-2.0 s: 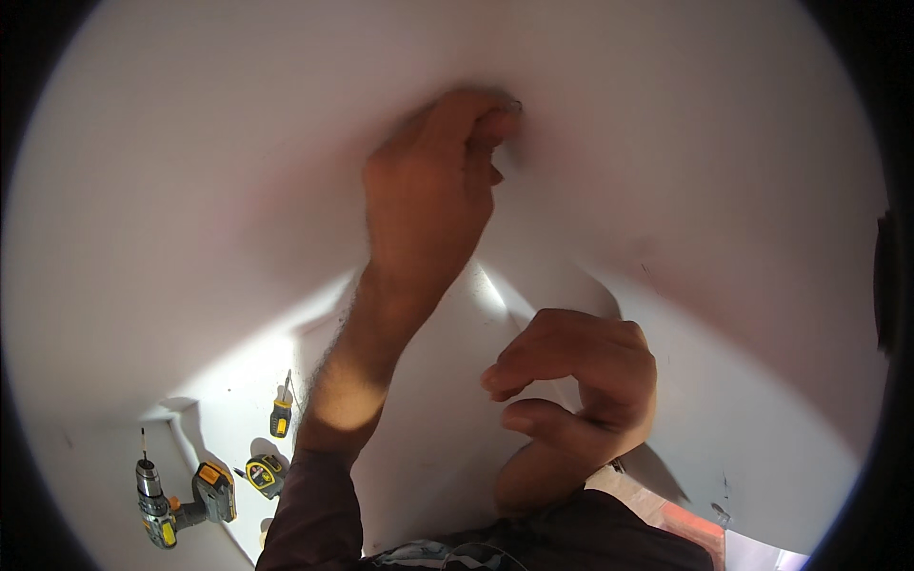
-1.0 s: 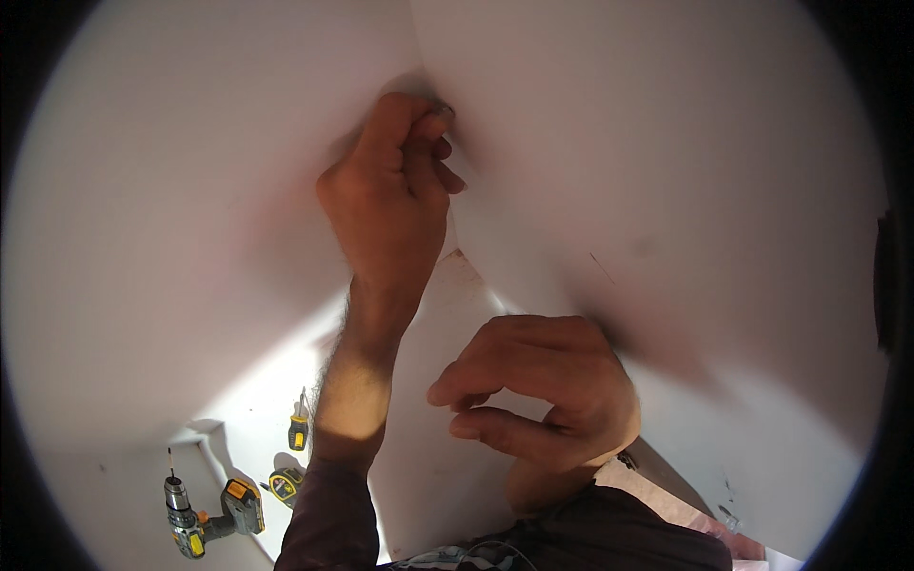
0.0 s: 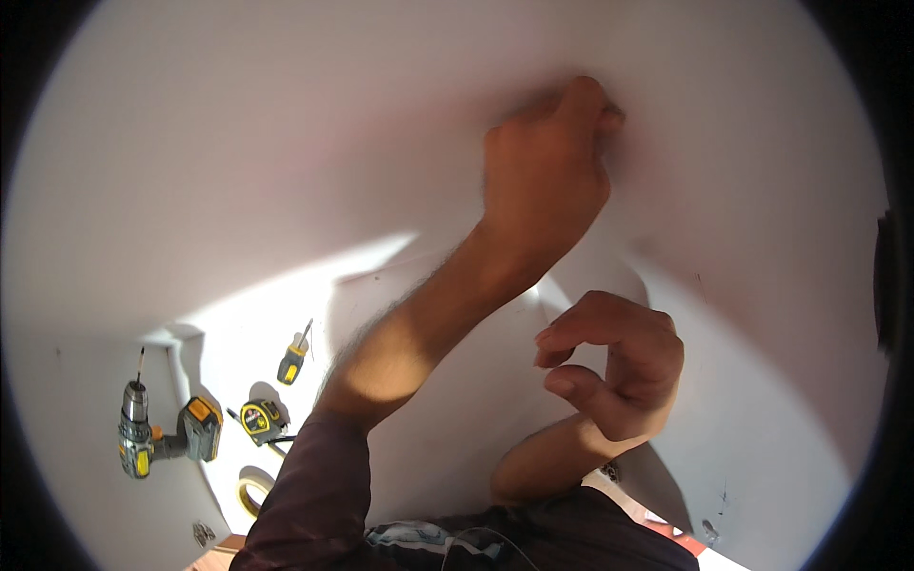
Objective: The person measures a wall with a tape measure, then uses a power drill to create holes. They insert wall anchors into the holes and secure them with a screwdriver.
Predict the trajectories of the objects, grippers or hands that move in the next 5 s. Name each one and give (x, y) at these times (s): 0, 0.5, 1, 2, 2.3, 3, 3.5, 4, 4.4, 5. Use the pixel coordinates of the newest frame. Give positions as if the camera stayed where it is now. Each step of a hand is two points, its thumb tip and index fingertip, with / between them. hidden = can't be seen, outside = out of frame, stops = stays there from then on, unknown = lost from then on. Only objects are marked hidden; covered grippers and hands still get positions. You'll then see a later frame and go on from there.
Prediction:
stubby black and yellow screwdriver: (294, 357) (294, 357) (277, 369) (675, 31) (628, 34) (575, 91) (503, 76) (500, 34) (568, 96) (560, 88)
small clear shelf support pin: hidden hidden (612, 121) hidden hidden (594, 109) stops
left hand: (582, 125)/(601, 120) (633, 142)/(619, 124) (628, 138)/(611, 104) (622, 117)/(619, 113) (624, 119)/(624, 115) (609, 151)/(593, 126) (596, 152)/(584, 132) (588, 146)/(576, 128) (598, 151)/(587, 130) (598, 150)/(581, 128)
right hand: (545, 376)/(550, 338) (507, 434)/(496, 395) (291, 368)/(288, 354) (681, 66)/outside (620, 68)/outside (583, 115)/(530, 70) (519, 104)/(460, 76) (524, 74)/(459, 47) (583, 104)/(539, 78) (575, 109)/(531, 85)

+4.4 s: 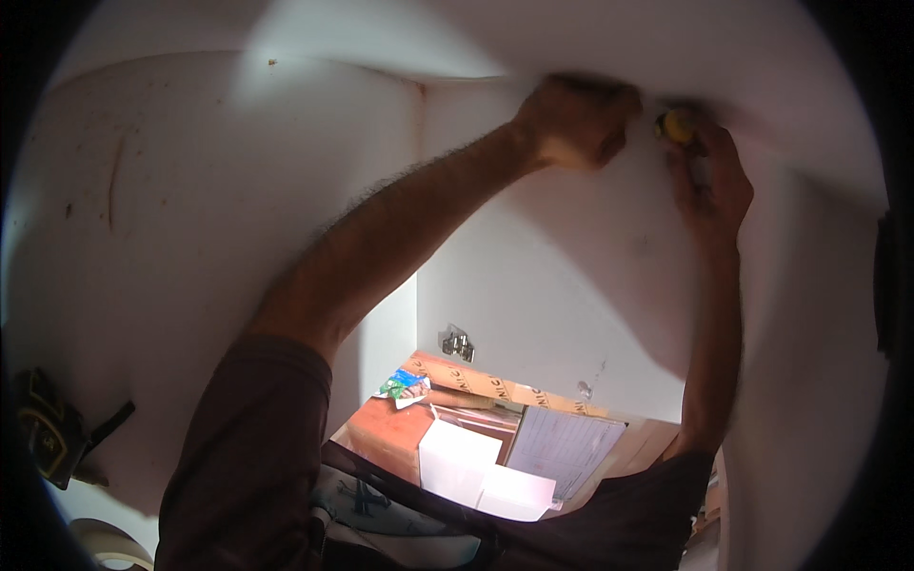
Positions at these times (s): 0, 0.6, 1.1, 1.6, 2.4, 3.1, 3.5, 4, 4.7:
stubby black and yellow screwdriver: (678, 130) (683, 126) (710, 137) (777, 236) (779, 256) (766, 223) (764, 170) (752, 169) (757, 130)
left hand: (613, 127)/(628, 117) (609, 124)/(622, 111) (610, 122)/(623, 112) (643, 136)/(653, 124) (654, 101)/(653, 103) (641, 121)/(644, 108) (663, 129)/(671, 125) (653, 119)/(669, 127) (639, 133)/(648, 130)
right hand: (684, 145)/(696, 126) (676, 139)/(689, 120) (692, 137)/(712, 122) (756, 238)/(784, 230) (745, 274)/(768, 251) (751, 232)/(772, 211) (754, 185)/(778, 162) (738, 180)/(764, 160) (739, 142)/(770, 125)

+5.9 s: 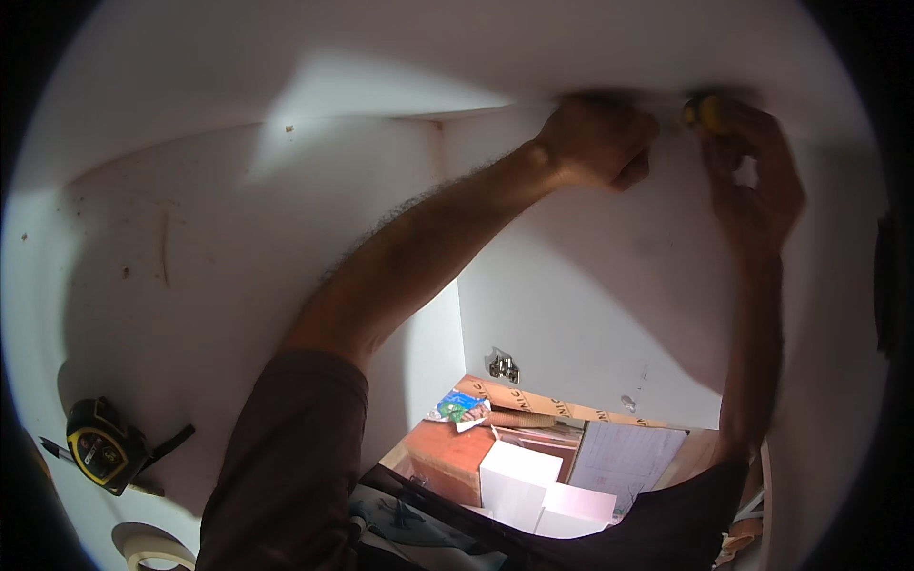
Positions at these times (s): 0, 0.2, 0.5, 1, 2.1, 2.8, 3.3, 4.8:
stubby black and yellow screwdriver: (707, 114) (701, 119) (728, 135) (481, 424) (353, 324) (330, 370) stops
black and yellow tape measure: (104, 447) (104, 447) (104, 447) (104, 447) (104, 447) (197, 435) (422, 451) (697, 306)
left hand: (638, 146)/(632, 137) (639, 149)/(637, 139) (637, 159)/(633, 146) (617, 138)/(632, 128) unknown
right hand: (711, 125)/(724, 108) (705, 130)/(710, 111) (726, 161)/(745, 141) (471, 431)/(483, 412) (354, 293)/(371, 268) (210, 450)/(189, 392) (441, 489)/(422, 420) (681, 308)/(690, 263)

